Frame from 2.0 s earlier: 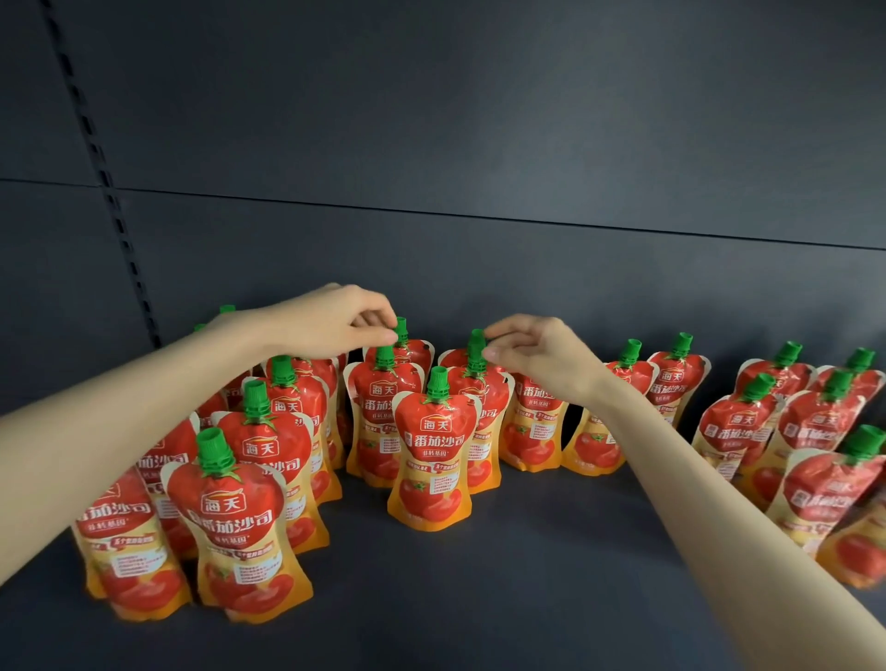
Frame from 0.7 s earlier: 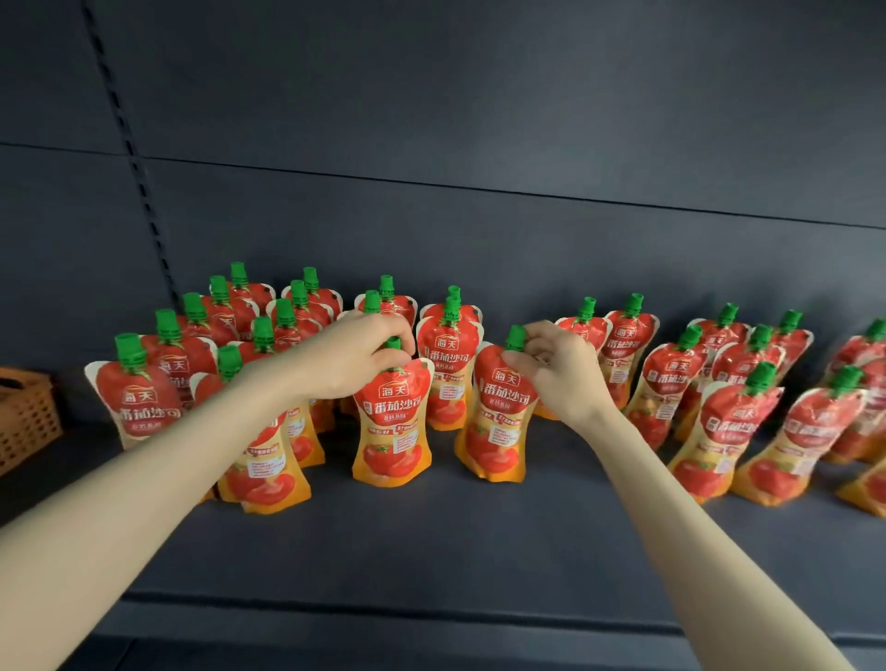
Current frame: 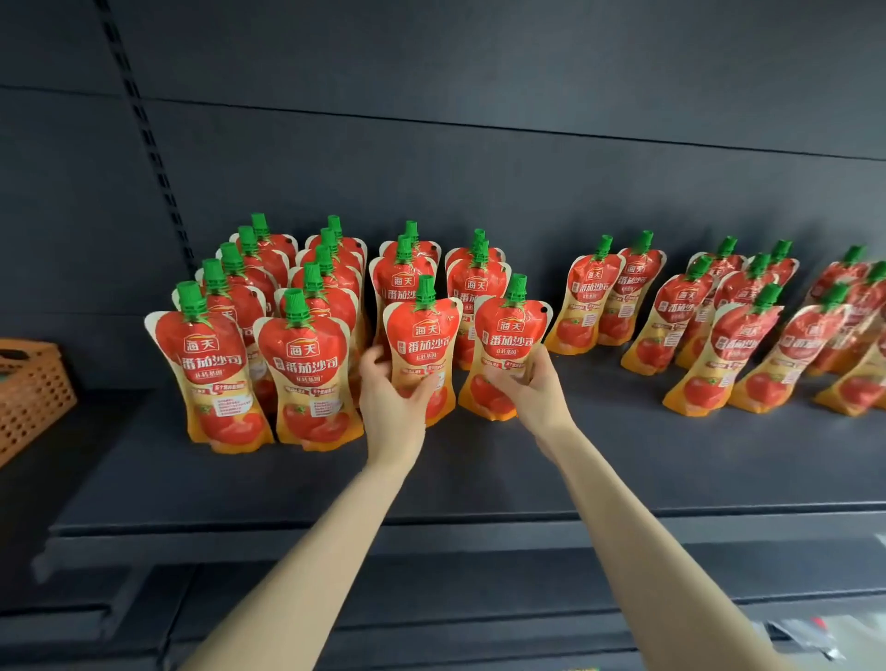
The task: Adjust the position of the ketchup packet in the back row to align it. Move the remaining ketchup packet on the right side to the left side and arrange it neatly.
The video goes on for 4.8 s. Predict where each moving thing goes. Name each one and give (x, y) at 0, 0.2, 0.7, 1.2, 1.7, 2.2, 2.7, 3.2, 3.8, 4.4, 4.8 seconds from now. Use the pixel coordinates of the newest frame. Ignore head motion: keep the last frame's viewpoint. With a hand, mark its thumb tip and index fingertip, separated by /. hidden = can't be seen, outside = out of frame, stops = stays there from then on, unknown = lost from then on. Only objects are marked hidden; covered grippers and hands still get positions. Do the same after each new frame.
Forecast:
red ketchup pouch with green cap: (421, 354) (417, 349) (412, 340) (407, 328) (406, 325) (406, 324) (404, 325) (404, 323) (404, 323) (411, 330) (411, 330)
red ketchup pouch with green cap: (504, 354) (498, 352) (484, 340) (477, 329) (477, 328) (477, 328) (477, 328) (476, 328) (477, 329) (481, 318) (481, 318)
left hand: (439, 369)/(389, 342) (431, 370)/(399, 350) (423, 372)/(384, 344) (415, 360)/(376, 333) (413, 358)/(373, 333) (412, 359)/(372, 334) (411, 358)/(371, 334) (409, 359)/(370, 335) (414, 363)/(370, 337) (625, 373)/(628, 364) (759, 382)/(711, 350)
right hand: (486, 365)/(503, 340) (483, 365)/(500, 345) (472, 370)/(489, 350) (468, 361)/(486, 342) (471, 362)/(486, 341) (472, 361)/(485, 341) (472, 361)/(486, 341) (471, 361)/(486, 343) (473, 363)/(493, 341) (719, 369)/(716, 362) (846, 371)/(840, 363)

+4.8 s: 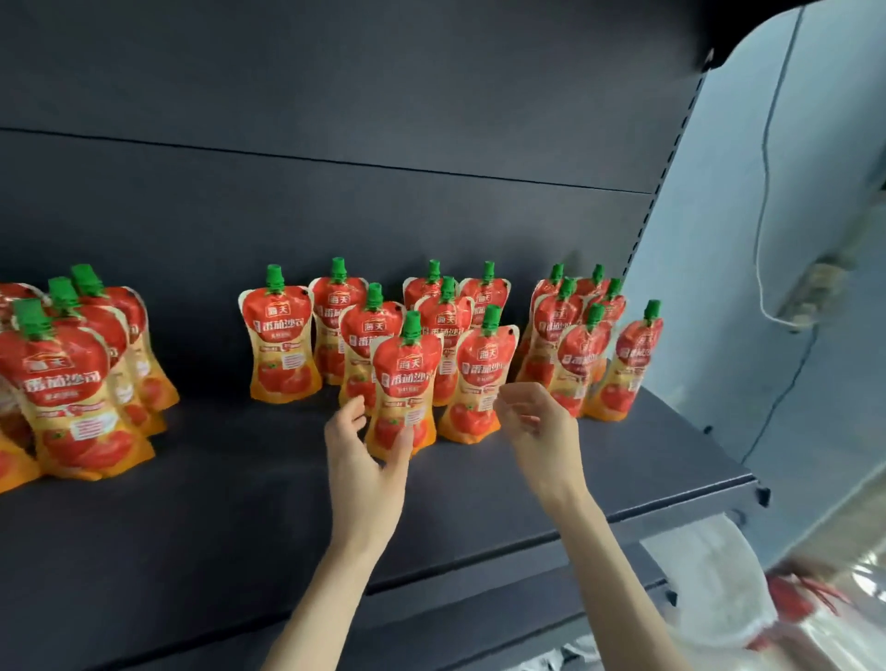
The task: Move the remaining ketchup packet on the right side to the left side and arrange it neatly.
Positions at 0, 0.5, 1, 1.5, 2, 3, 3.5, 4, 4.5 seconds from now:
red ketchup pouch with green cap: (404, 392) (414, 391) (396, 483) outside outside outside outside outside outside
red ketchup pouch with green cap: (479, 382) (477, 381) (477, 441) (230, 605) outside (40, 448) (39, 443) (32, 440) (29, 441)
left hand: (410, 424)/(368, 392) (435, 405)/(418, 392) (415, 487)/(400, 465) outside outside outside outside outside outside
right hand: (499, 399)/(495, 390) (469, 392)/(473, 377) (481, 437)/(473, 452) (230, 600)/(249, 598) outside (29, 498)/(73, 455) (29, 492)/(85, 440) (24, 490)/(82, 438) (30, 494)/(75, 447)

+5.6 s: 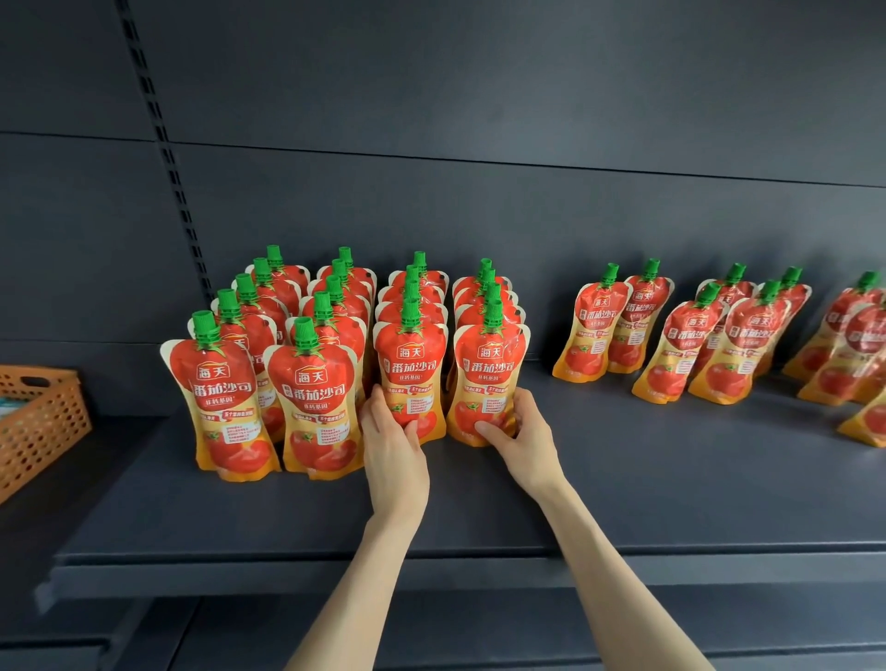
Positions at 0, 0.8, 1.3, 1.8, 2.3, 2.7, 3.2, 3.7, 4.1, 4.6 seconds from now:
red ketchup pouch with green cap: (411, 379) (415, 352) stops
red ketchup pouch with green cap: (486, 382) (493, 356) stops
red ketchup pouch with green cap: (591, 331) (591, 331) (591, 331) (609, 342) (604, 418) (447, 475) (412, 440) (414, 420) (410, 411) (410, 411)
red ketchup pouch with green cap: (680, 350) (680, 350) (680, 350) (685, 352) (678, 396) (545, 460) (495, 436) (500, 415) stops
left hand: (413, 419)/(375, 385) (588, 399)/(592, 382) (621, 286)/(582, 264) (636, 308)/(626, 309) (623, 360)/(615, 357) (450, 411)/(445, 395) (434, 438)/(408, 398) (420, 466)/(381, 435) (414, 456)/(370, 425) (410, 461)/(373, 433)
right hand: (476, 418)/(495, 389) (653, 386)/(649, 379) (703, 294)/(710, 273) (701, 311)/(709, 305) (692, 329)/(699, 331) (563, 393)/(572, 394) (485, 426)/(506, 398) (489, 455)/(510, 429) (489, 454)/(506, 424) (480, 459)/(496, 426)

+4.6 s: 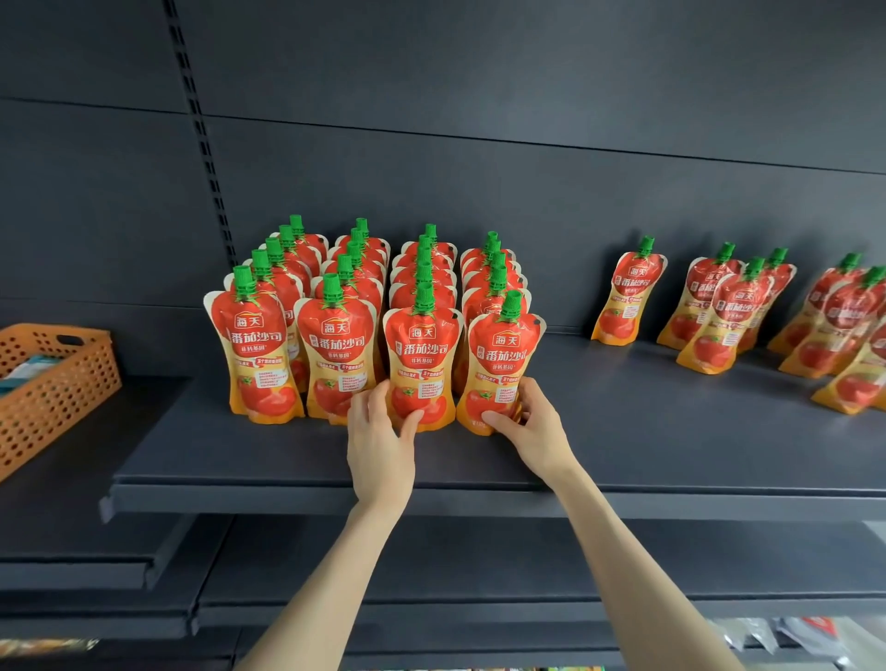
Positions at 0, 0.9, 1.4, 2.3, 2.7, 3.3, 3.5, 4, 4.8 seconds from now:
red ketchup pouch with green cap: (629, 297) (629, 297) (629, 297) (629, 297) (629, 297) (629, 297) (627, 297) (570, 304) (552, 300)
red ketchup pouch with green cap: (727, 322) (727, 322) (727, 322) (727, 322) (727, 322) (727, 322) (719, 324) (644, 307) (610, 305)
left hand: (421, 408)/(388, 384) (429, 409)/(387, 384) (426, 410)/(387, 384) (428, 416)/(405, 398) (586, 384)/(585, 384) (651, 300)/(601, 279) (642, 296)/(610, 288) (584, 296)/(555, 285) (564, 325)/(534, 311)
right hand: (483, 408)/(498, 381) (483, 409)/(503, 379) (481, 409)/(502, 379) (497, 406)/(517, 380) (658, 357)/(653, 354) (748, 292)/(774, 268) (730, 298)/(746, 281) (647, 290)/(662, 288) (601, 326)/(616, 314)

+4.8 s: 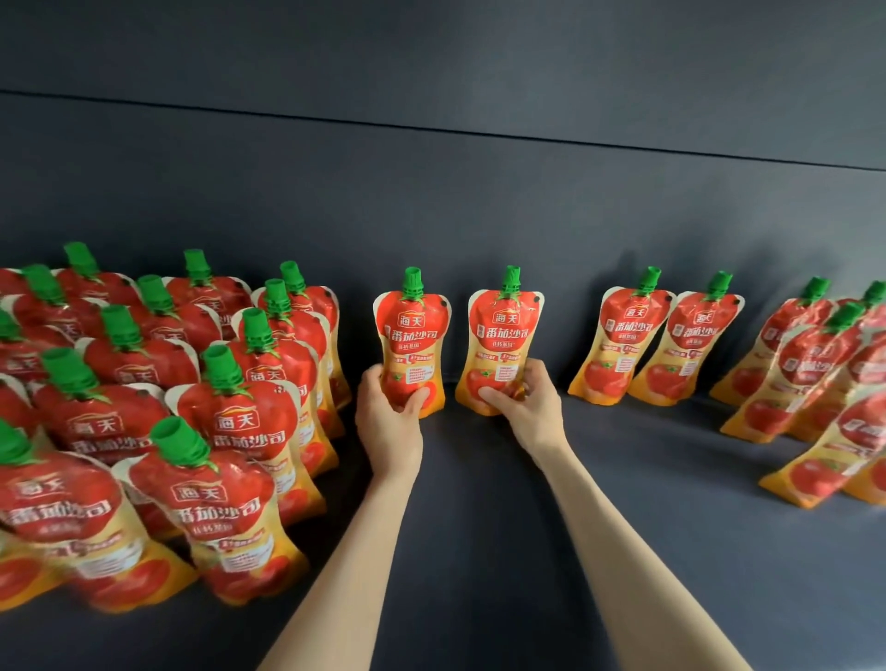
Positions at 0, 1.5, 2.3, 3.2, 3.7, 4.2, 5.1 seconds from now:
red ketchup pouch with green cap: (413, 350) (404, 347) (404, 348) (408, 316) stops
red ketchup pouch with green cap: (500, 350) (490, 349) (492, 351) (500, 319) stops
red ketchup pouch with green cap: (622, 344) (622, 344) (622, 344) (636, 346) (629, 366) (456, 423) (411, 407)
red ketchup pouch with green cap: (687, 347) (687, 347) (687, 347) (689, 347) (687, 362) (543, 407) (506, 401)
left hand: (427, 386)/(389, 366) (417, 385)/(376, 364) (419, 392)/(368, 365) (661, 296)/(632, 273) (636, 309)/(626, 295) (458, 348)/(441, 329) (433, 443)/(388, 406)
right hand: (480, 385)/(506, 365) (478, 388)/(498, 362) (483, 393)/(505, 365) (709, 296)/(731, 266) (697, 305)/(699, 294) (543, 335)/(547, 321) (492, 440)/(517, 411)

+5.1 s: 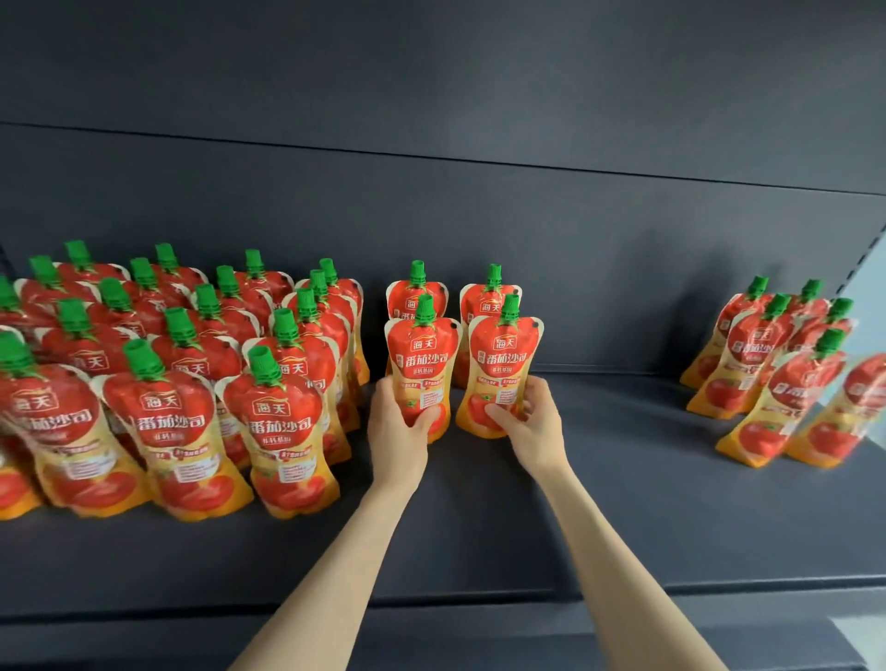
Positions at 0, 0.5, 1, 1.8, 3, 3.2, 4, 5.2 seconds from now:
red ketchup pouch with green cap: (421, 376) (418, 361) (415, 358) (414, 356) (416, 355) (425, 362) stops
red ketchup pouch with green cap: (498, 374) (490, 361) (487, 359) stops
red ketchup pouch with green cap: (785, 405) (785, 405) (785, 405) (785, 405) (785, 405) (785, 405) (785, 405) (862, 498)
red ketchup pouch with green cap: (847, 412) (847, 412) (847, 412) (847, 412) (847, 412) (847, 412) (847, 412) (864, 462)
left hand: (438, 404)/(402, 375) (427, 398)/(387, 374) (420, 395)/(387, 378) (420, 395)/(388, 381) (421, 398)/(384, 381) (423, 408)/(381, 383) (826, 433)/(795, 405) outside/(875, 462)
right hand: (487, 403)/(507, 381) (480, 395)/(498, 370) (478, 395)/(497, 370) (483, 395)/(499, 370) (483, 395)/(500, 368) (493, 402)/(514, 377) outside outside

